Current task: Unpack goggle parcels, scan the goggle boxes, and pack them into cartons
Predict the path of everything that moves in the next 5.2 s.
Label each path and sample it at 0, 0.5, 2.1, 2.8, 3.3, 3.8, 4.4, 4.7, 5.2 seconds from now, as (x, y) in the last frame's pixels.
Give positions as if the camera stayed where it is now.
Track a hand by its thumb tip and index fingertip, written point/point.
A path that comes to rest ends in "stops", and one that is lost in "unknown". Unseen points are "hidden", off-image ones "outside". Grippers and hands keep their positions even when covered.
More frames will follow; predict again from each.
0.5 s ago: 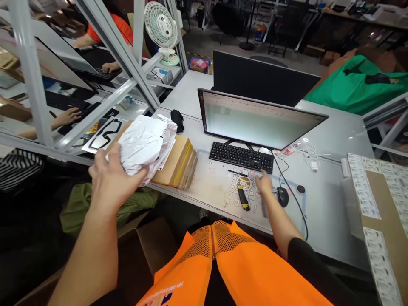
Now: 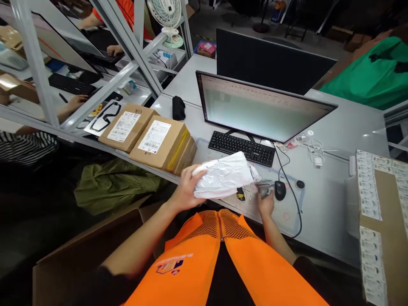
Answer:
white plastic mailer bag: (223, 175) (217, 178) (214, 181) (214, 182) (214, 182) (214, 181) (214, 180) (213, 186) (220, 185)
gray barcode scanner: (264, 190) (265, 187) (257, 173) (256, 188) stops
yellow and black utility knife: (240, 193) (240, 193) (240, 193) (240, 193) (240, 193) (239, 183) (232, 185) (220, 184) (242, 176)
left hand: (207, 195)/(206, 171) (207, 178)/(214, 183) (202, 197)/(205, 183) stops
right hand: (259, 194)/(272, 190) (262, 194)/(265, 193) (256, 180)/(259, 176) (255, 166)/(260, 160) (242, 166)/(246, 162) (237, 189)/(241, 184) (230, 188)/(231, 183) (219, 188)/(226, 185) (239, 179)/(243, 174)

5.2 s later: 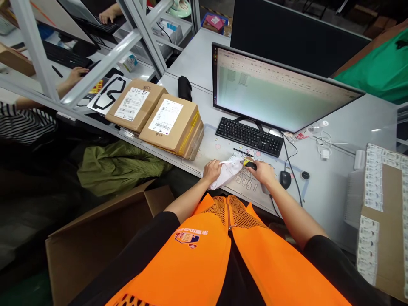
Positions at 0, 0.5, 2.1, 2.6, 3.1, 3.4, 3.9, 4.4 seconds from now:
white plastic mailer bag: (227, 172) (228, 170) (234, 173) (231, 159) (235, 179) (237, 165) (316, 227) hidden
silver goggle box: hidden hidden (236, 166) (231, 169) (238, 168) (218, 147) (227, 146) (233, 148)
yellow and black utility knife: (250, 164) (249, 175) hidden hidden hidden (253, 181) stops
left hand: (220, 164)/(220, 167) (227, 167)/(226, 163) (235, 153)/(235, 152) (234, 158)/(228, 157) (235, 179)/(234, 155) (219, 148)/(221, 148) (216, 138)/(221, 140) (234, 162)/(225, 135)
right hand: (247, 167)/(251, 162) (247, 177)/(250, 176) (247, 158)/(247, 161) (244, 153)/(244, 156) unknown

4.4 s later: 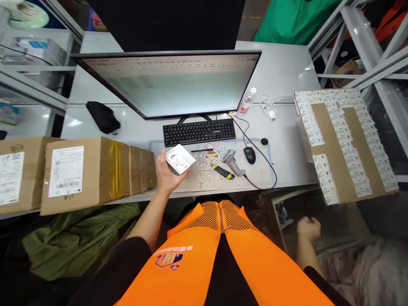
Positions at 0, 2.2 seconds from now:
silver goggle box: (180, 159) (56, 267)
gray barcode scanner: (232, 162) (217, 169)
left hand: (189, 171)/(163, 150) (71, 264)/(13, 288)

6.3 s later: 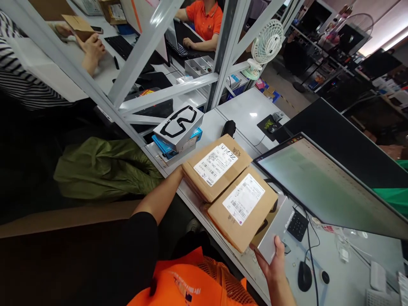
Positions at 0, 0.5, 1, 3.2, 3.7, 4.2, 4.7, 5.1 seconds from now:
silver goggle box: (179, 127) (179, 127) (177, 123) (183, 153) hidden hidden hidden hidden
silver goggle box: (273, 229) (317, 273) (90, 168) (174, 116) stops
gray barcode scanner: hidden hidden (279, 264) (279, 264) (286, 257) (286, 261) (286, 261) (283, 257)
cardboard parcel with yellow tape: (244, 205) (244, 205) (244, 205) (244, 205) (253, 209) (259, 217) (252, 225) (256, 229)
right hand: (274, 235)/(266, 225) (294, 252)/(279, 234) (136, 225)/(179, 192) (237, 273)/(235, 269) (289, 272)/(292, 264) (294, 241)/(292, 231) (296, 249)/(294, 241) (282, 266)/(284, 258)

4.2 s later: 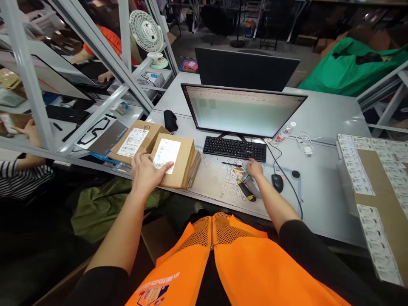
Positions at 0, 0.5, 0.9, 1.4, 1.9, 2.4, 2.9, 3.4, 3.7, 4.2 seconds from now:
gray barcode scanner: (249, 181) (249, 181) (249, 181) (248, 180) (257, 184) (236, 208) (242, 185) (255, 178) stops
cardboard parcel with yellow tape: (172, 159) (176, 167) (175, 167) (191, 175) (215, 183) (215, 186) (214, 188) (216, 185) (213, 180) (210, 177)
left hand: (170, 162)/(153, 155) (171, 168)/(158, 165) (165, 172)/(166, 172) (182, 179)/(180, 174) (210, 188)/(208, 180) (203, 189)/(207, 182) (206, 193)/(208, 183) (210, 200)/(205, 178) (209, 193)/(202, 176) (208, 194)/(201, 176)
right hand: (249, 165)/(249, 160) (254, 169)/(255, 166) (252, 187)/(256, 182) (249, 187)/(251, 179) (255, 190)/(256, 187) (243, 217)/(242, 209) (248, 196)/(250, 190) (255, 184)/(265, 176) (255, 167)/(258, 160) (244, 159)/(247, 154)

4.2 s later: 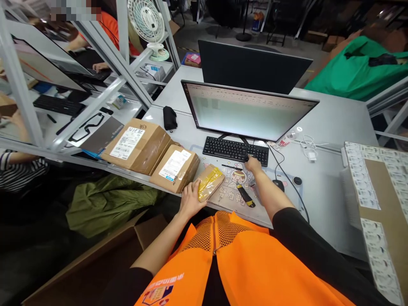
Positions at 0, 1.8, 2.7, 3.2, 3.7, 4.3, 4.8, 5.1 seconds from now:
yellow and black utility knife: (245, 196) hidden (246, 206) (218, 186) (233, 193) (249, 200) (249, 207) (249, 213)
cardboard parcel with yellow tape: (209, 182) (227, 200) (227, 194) (217, 194) (222, 195) (231, 198) (224, 203) (223, 202)
left hand: (206, 199)/(200, 180) (216, 206)/(228, 184) (221, 206)/(218, 181) (214, 204)/(207, 178) (215, 205)/(210, 179) (218, 203)/(223, 193) (220, 224)/(216, 218) (222, 212)/(219, 209)

